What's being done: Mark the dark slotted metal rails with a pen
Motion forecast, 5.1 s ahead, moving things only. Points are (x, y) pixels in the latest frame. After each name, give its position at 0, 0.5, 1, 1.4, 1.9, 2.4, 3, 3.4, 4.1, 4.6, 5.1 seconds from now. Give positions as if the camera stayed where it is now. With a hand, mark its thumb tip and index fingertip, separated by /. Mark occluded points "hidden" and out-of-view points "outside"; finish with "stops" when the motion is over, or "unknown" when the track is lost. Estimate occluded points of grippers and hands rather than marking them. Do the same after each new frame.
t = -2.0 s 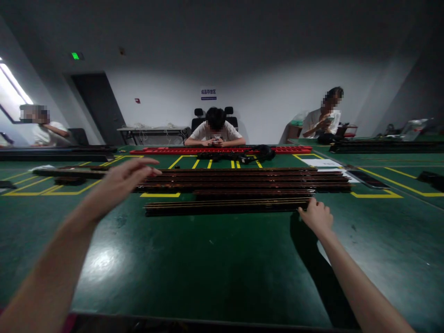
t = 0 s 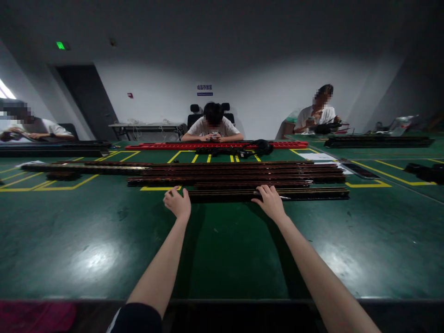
light purple pen: (300, 194) (278, 197) (270, 196) (257, 180) (211, 186) (209, 191) (209, 190) (211, 189) stops
left hand: (183, 189)/(179, 187) (186, 191)/(189, 192) stops
right hand: (252, 197)/(255, 190) (255, 196)/(258, 190) (266, 195)/(261, 189) (245, 174)/(242, 182) (192, 186)/(197, 189) (195, 191)/(197, 194) (196, 192)/(197, 195) (198, 192)/(199, 193) stops

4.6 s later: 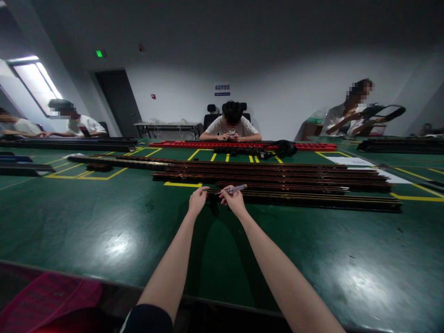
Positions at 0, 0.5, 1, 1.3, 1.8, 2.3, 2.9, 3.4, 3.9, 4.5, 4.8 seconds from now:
light purple pen: (234, 189) (237, 188) (237, 187) (237, 188) (237, 187) (238, 188) (242, 189) (244, 188) stops
left hand: (204, 192)/(209, 189) (204, 192)/(210, 189) (204, 192)/(209, 189) (204, 192)/(209, 189) (204, 192)/(209, 189) (204, 192)/(209, 190) (215, 195)/(214, 186) stops
right hand: (220, 190)/(223, 193) (222, 189)/(225, 192) (224, 189)/(226, 191) (223, 190)/(225, 192) (223, 187)/(225, 192) (225, 190)/(226, 194) (229, 190)/(231, 196) (230, 189)/(232, 196) (231, 189)/(232, 195) (234, 187)/(235, 195) (234, 187)/(235, 194)

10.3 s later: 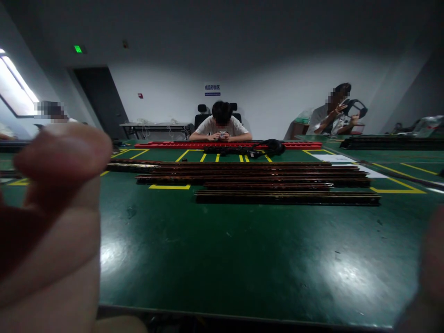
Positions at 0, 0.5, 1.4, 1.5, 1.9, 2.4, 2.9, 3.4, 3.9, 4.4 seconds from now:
light purple pen: hidden (256, 190) (247, 192) (245, 193) (245, 193) (248, 191) (248, 190) (249, 190) (250, 189) (253, 189)

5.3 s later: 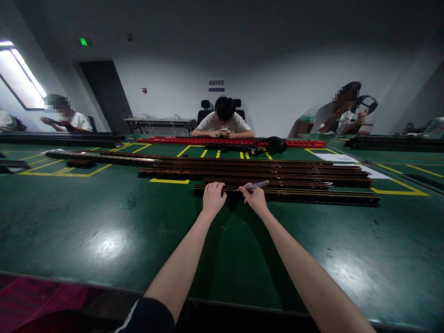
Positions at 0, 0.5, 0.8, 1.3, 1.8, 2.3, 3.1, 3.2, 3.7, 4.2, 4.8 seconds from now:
dark slotted metal rail: (281, 196) (280, 196) (281, 197) (281, 197) (281, 196) (281, 196) (280, 196) (279, 196) (274, 196) stops

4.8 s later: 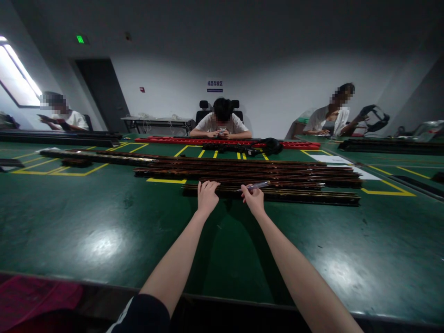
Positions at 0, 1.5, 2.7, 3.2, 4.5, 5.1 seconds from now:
dark slotted metal rail: (267, 195) (267, 195) (261, 196) stops
left hand: (212, 193)/(221, 184) (223, 192)/(225, 186) (215, 194)/(223, 186) (214, 194)/(224, 186) (218, 193)/(224, 185) (223, 193)/(225, 186)

